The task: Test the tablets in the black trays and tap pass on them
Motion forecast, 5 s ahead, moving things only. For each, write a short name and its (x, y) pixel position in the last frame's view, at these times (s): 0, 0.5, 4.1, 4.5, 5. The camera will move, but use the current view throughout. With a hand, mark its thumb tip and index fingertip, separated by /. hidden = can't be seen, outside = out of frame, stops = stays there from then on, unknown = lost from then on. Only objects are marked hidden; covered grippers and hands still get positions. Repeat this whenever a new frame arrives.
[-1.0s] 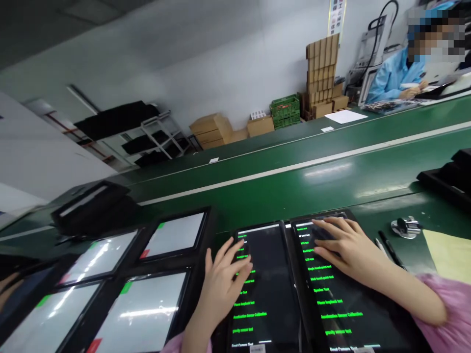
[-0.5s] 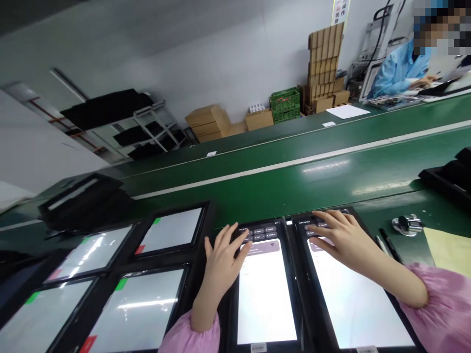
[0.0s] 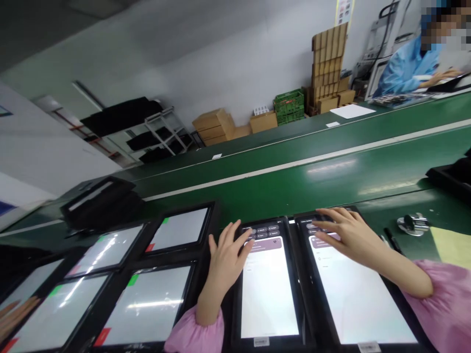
black foam tray with two tablets: hidden outside (305, 261) (297, 276) (295, 276)
left hand: (244, 240)/(248, 231) (266, 239)/(264, 222) (322, 320)/(315, 334) (332, 337)/(312, 343) (330, 334)/(310, 346)
right hand: (320, 224)/(314, 220) (349, 214)/(346, 197) (435, 289)/(415, 284) (320, 207)/(323, 215) (324, 209)/(326, 218)

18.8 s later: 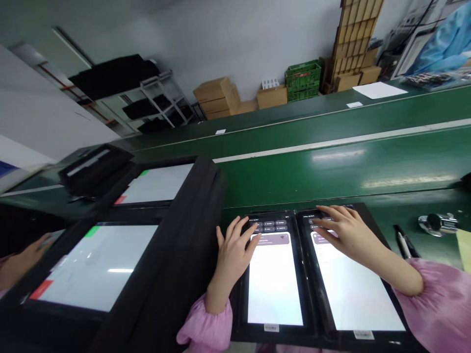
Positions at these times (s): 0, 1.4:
left hand: (255, 235)/(257, 226) (282, 237)/(282, 225)
right hand: (315, 225)/(310, 222) (355, 218)/(354, 196)

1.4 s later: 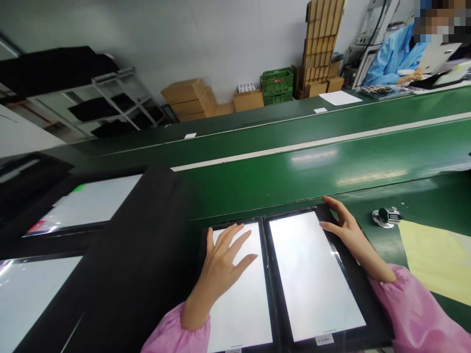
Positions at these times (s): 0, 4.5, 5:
clear protective screen film: hidden (311, 265) (315, 313)
left hand: (248, 248)/(249, 234) (206, 225)/(215, 226) outside/(305, 340)
right hand: (318, 220)/(318, 197) (308, 204)/(308, 208) outside

